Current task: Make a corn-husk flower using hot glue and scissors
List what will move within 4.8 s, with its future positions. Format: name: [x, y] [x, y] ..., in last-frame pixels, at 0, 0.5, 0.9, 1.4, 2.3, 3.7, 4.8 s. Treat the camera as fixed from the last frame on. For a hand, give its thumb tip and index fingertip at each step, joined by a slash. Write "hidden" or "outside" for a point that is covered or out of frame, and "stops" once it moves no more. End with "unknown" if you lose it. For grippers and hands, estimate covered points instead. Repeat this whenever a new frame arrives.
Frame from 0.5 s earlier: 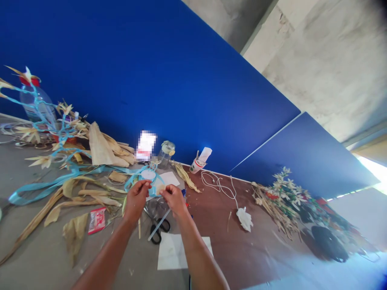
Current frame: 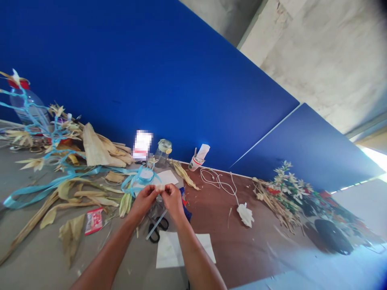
black-handled scissors: [155, 226] [155, 226] [155, 226] [155, 226] [155, 228] [155, 226] [156, 203]
small corn-husk piece: [160, 188] [152, 188] [151, 186] [151, 185] [148, 186] [145, 187] [147, 184]
left hand: [161, 188]/[159, 191] [153, 185]/[151, 189] [151, 185]/[150, 188] [151, 185]/[150, 188] [151, 183]/[150, 188] [147, 182]/[146, 188] [150, 185]/[149, 189]
right hand: [162, 191]/[163, 192] [175, 192]/[175, 194] [175, 206]/[174, 202] [181, 211]/[183, 200] [157, 225]/[157, 224] [157, 223]/[155, 222] [159, 208]/[156, 203]

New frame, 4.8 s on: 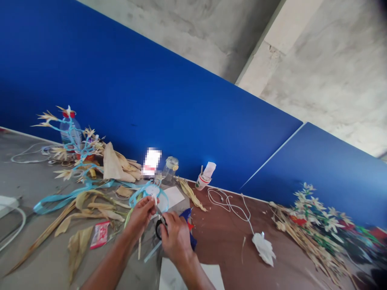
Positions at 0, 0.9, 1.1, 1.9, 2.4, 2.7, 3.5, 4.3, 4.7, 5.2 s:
black-handled scissors: [161, 219] [160, 226] [161, 224] [163, 224] [163, 225] [164, 224] [165, 224] [165, 223] [173, 219] [186, 209]
small corn-husk piece: [154, 198] [156, 200] [159, 202] [162, 204] [162, 204] [163, 203] [164, 204] [162, 204] [165, 206] [174, 215]
left hand: [157, 198]/[155, 203] [156, 199]/[154, 203] [160, 200]/[158, 205] [163, 202]/[160, 210] [163, 202]/[160, 210] [165, 203]/[161, 210] [165, 203]/[162, 209] [164, 204]/[161, 210] [165, 205]/[164, 210] [176, 217]/[170, 220]
right hand: [164, 225]/[161, 219] [156, 238]/[158, 225] [158, 235]/[157, 223] [161, 231]/[158, 224] [161, 231]/[157, 225] [162, 230]/[157, 224] [163, 229]/[157, 223] [162, 230]/[159, 226] [177, 217]/[166, 220] [179, 214]/[185, 206]

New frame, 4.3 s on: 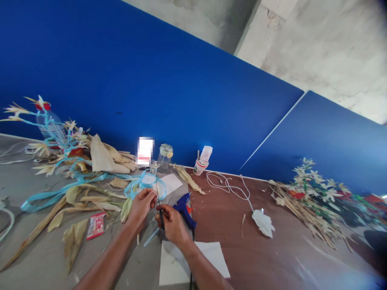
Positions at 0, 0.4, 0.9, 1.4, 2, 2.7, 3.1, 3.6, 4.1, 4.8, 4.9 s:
black-handled scissors: [160, 209] [168, 204] [181, 194] [181, 195] [183, 196] [163, 209] stops
small corn-husk piece: [156, 191] [159, 193] [169, 200] [174, 201] [170, 200] [159, 198] stops
left hand: [158, 191]/[155, 197] [159, 192]/[159, 197] [171, 202]/[165, 206] [175, 203]/[171, 205] [169, 198]/[164, 202] [161, 191]/[158, 195] [164, 194]/[160, 197] [162, 192]/[158, 198] [164, 194]/[159, 198] stops
right hand: [158, 216]/[155, 212] [170, 202]/[161, 206] [173, 199]/[180, 191] [175, 200]/[180, 192] [175, 199]/[181, 192] [157, 214]/[159, 206] [158, 213]/[160, 204] [156, 215]/[158, 205] [160, 216]/[158, 205] stops

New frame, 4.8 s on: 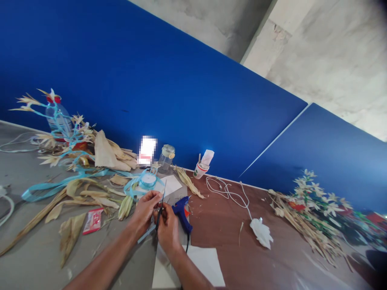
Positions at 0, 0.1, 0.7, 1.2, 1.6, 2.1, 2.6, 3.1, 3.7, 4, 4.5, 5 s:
black-handled scissors: [161, 206] [161, 206] [161, 207] [162, 207] [161, 207] [170, 205] [158, 210] [158, 210] [158, 209] [167, 205] [181, 198] [182, 199]
small corn-husk piece: [161, 199] [161, 199] [161, 199] [162, 200] [161, 199] [161, 198] [158, 194] [159, 196] [159, 196] [161, 198] [170, 203] [167, 199]
left hand: [165, 194]/[159, 198] [165, 194]/[159, 198] [164, 195]/[158, 200] [164, 195]/[158, 199] [164, 194]/[158, 199] [163, 194]/[159, 197] [161, 190]/[157, 196] [161, 192]/[157, 199] [161, 192]/[156, 198] [162, 192]/[158, 198] [171, 205]/[166, 207] [172, 201]/[167, 204]
right hand: [160, 215]/[158, 205] [159, 215]/[157, 206] [159, 216]/[157, 206] [160, 216]/[157, 205] [160, 215]/[157, 205] [165, 206]/[164, 204] [153, 216]/[152, 212] [153, 217]/[152, 209] [155, 218]/[153, 208] [162, 208]/[163, 204] [172, 202]/[179, 194] [175, 199]/[181, 195]

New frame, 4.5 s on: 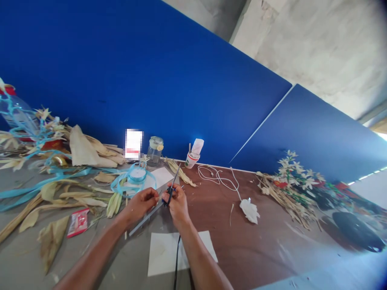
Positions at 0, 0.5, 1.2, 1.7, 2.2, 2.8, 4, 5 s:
black-handled scissors: [171, 189] [172, 190] [154, 201] [150, 204] stops
small corn-husk piece: [160, 196] [157, 193] [145, 186] stops
left hand: [161, 198]/[157, 200] [161, 193]/[157, 197] [147, 185]/[146, 187] [145, 184]/[143, 186] [145, 184]/[144, 187] [144, 183]/[142, 187] stops
right hand: [162, 195]/[169, 186] [164, 191]/[171, 186] [145, 211]/[150, 200] [144, 215]/[145, 205] [143, 216]/[144, 207] [144, 214]/[145, 208] [142, 211]/[145, 209] [143, 209]/[145, 207]

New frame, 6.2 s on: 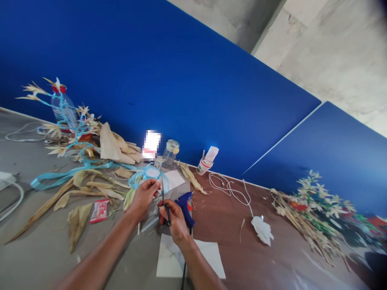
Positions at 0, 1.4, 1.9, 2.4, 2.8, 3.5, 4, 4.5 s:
black-handled scissors: [164, 204] [164, 204] [183, 195] [185, 192] [194, 190] [185, 191] [167, 200] [167, 199]
small corn-husk piece: [160, 186] [160, 187] [170, 192] [172, 194] [172, 192] [174, 197] [166, 191] [166, 191]
left hand: [161, 181]/[160, 187] [161, 180]/[159, 186] [171, 189]/[166, 189] [174, 193]/[170, 195] [173, 194]/[168, 195] [177, 198]/[172, 200] [167, 187]/[163, 188] [169, 188]/[164, 190]
right hand: [161, 208]/[159, 207] [160, 207]/[159, 205] [174, 197]/[181, 190] [177, 196]/[184, 188] [185, 192]/[192, 187] [178, 195]/[184, 187] [162, 205]/[163, 196] [165, 206]/[163, 197]

